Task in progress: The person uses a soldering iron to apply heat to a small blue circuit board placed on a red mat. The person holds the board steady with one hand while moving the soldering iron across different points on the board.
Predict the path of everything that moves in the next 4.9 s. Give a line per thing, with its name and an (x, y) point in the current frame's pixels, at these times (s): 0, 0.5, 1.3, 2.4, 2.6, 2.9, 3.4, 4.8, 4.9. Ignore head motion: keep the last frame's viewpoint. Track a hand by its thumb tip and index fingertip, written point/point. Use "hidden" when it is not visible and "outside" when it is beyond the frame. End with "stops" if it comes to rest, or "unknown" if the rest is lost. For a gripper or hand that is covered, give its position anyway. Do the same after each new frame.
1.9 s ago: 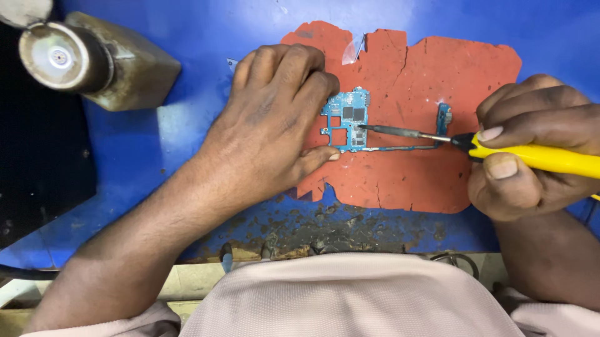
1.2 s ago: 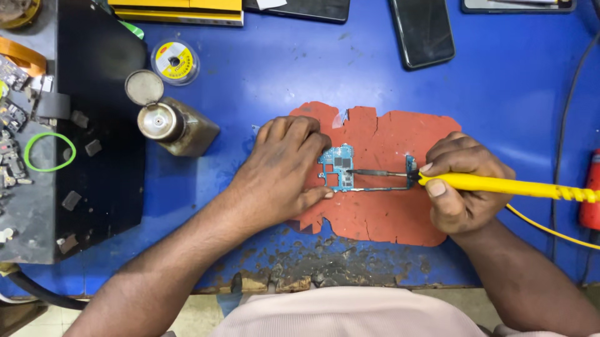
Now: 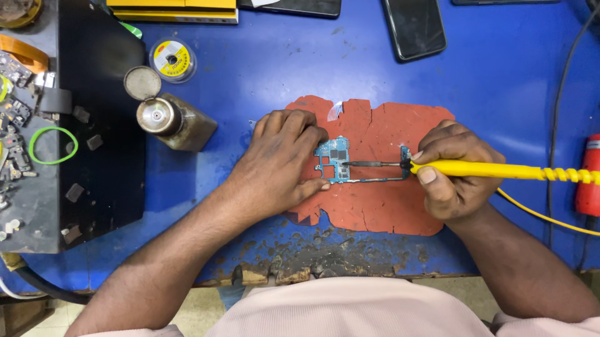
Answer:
yellow soldering iron: (459, 168) (492, 110) (508, 2) outside outside outside outside outside outside
left hand: (328, 190)/(326, 137) (350, 143)/(351, 88) (359, 62)/(361, 1) (373, 10)/outside (374, 10)/outside (394, 2)/outside outside outside outside
right hand: (429, 162)/(430, 157) (451, 103)/(452, 100) outside/(468, 1) outside outside outside outside outside outside

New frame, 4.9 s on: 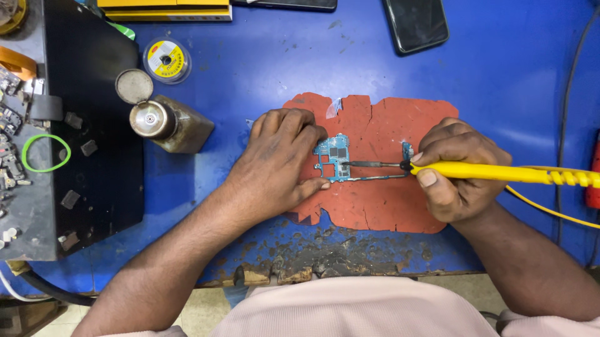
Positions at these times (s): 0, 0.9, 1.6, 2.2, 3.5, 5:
yellow soldering iron: (460, 170) (438, 165) (431, 158) (427, 201) (434, 211) (434, 184)
left hand: (323, 188)/(321, 134) (309, 182)/(306, 128) (303, 178)/(300, 123) (314, 204)/(310, 158) (322, 207)/(320, 162) (323, 189)/(322, 145)
right hand: (421, 164)/(424, 156) (401, 159)/(403, 151) (392, 152)/(396, 145) (392, 191)/(399, 184) (397, 200)/(405, 194) (401, 174)/(407, 168)

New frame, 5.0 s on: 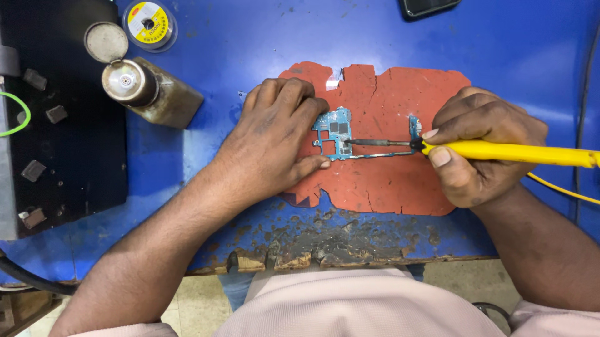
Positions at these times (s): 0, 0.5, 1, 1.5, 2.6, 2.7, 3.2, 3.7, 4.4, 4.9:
yellow soldering iron: (484, 151) (485, 142) (485, 134) (482, 132) (481, 134) (479, 134) (475, 139) (479, 150) (479, 156) (482, 158)
right hand: (435, 137)/(441, 132) (439, 132)/(446, 125) (441, 125)/(446, 118) (438, 123)/(444, 116) (436, 124)/(442, 117) (433, 125)/(439, 116) (428, 129)/(434, 120) (433, 140)/(438, 130) (435, 145)/(441, 137) (436, 147)/(442, 137)

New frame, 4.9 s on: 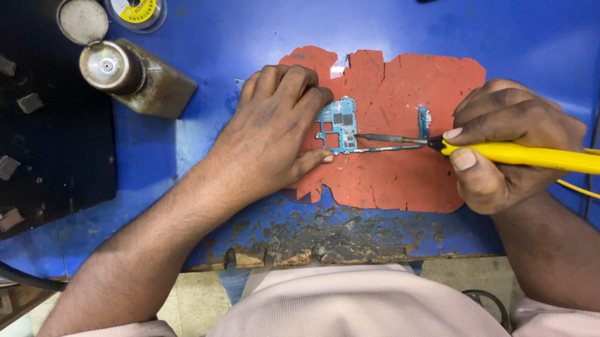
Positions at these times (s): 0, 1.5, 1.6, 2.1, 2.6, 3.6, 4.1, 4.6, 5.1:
yellow soldering iron: (513, 154) (519, 163) (525, 162) (525, 158) (527, 156) (536, 152) (537, 151) (532, 149) (527, 149)
left hand: (325, 161)/(327, 95) (331, 164)/(333, 101) (332, 163)/(335, 99) (334, 161)/(336, 95) (335, 160)/(338, 94) (343, 158)/(347, 91) stops
right hand: (457, 140)/(463, 128) (464, 153)/(468, 138) (466, 149)/(469, 137) (468, 147)/(472, 132) (472, 146)/(475, 131) (480, 142)/(482, 128) (478, 141)/(482, 127) (477, 140)/(479, 125) (474, 138)/(476, 124)

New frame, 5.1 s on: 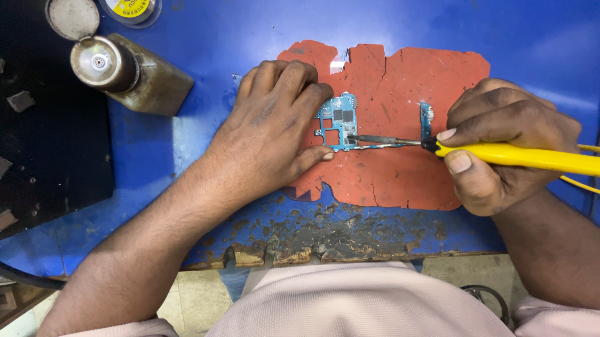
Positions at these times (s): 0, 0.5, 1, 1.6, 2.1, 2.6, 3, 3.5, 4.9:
yellow soldering iron: (507, 154) (504, 155) (503, 157) (506, 156) (506, 155) (506, 146) (508, 139) (517, 134) (534, 124)
left hand: (326, 159)/(327, 92) (327, 160)/(326, 93) (325, 161)/(326, 95) (326, 161)/(327, 94) (326, 161)/(326, 93) (326, 158)/(327, 89) (327, 155)/(328, 87) (329, 152)/(329, 82) (335, 145)/(336, 75)
right hand: (454, 144)/(457, 129) (451, 145)/(454, 130) (449, 143)/(452, 129) (451, 143)/(456, 129) (451, 141)/(454, 126) (451, 134)/(454, 122) (453, 126)/(458, 114) (460, 121)/(464, 110) (474, 111)/(479, 97)

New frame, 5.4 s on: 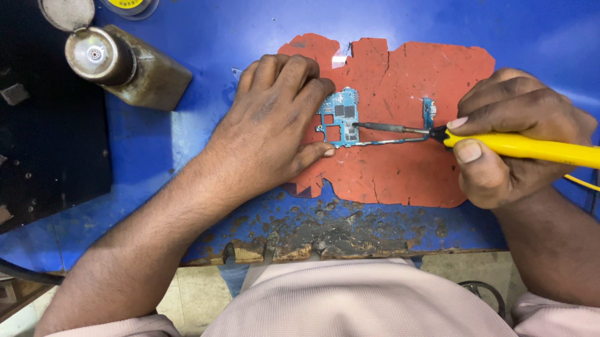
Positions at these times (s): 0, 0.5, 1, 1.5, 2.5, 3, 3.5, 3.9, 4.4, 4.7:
yellow soldering iron: (519, 146) (518, 143) (525, 140) (531, 138) (534, 136) (530, 129) (530, 122) stops
left hand: (327, 155)/(328, 87) (328, 152)/(329, 84) (332, 151)/(333, 82) (334, 147)/(336, 77) (334, 145)/(336, 73) (334, 143)/(335, 72) (333, 139)/(336, 67) (334, 137)/(335, 66) stops
right hand: (462, 133)/(469, 118) (466, 129)/(470, 114) (468, 126)/(471, 112) (470, 125)/(474, 111) (472, 124)/(477, 107) (473, 119)/(475, 105) (472, 111)/(476, 97) (469, 110)/(473, 96) stops

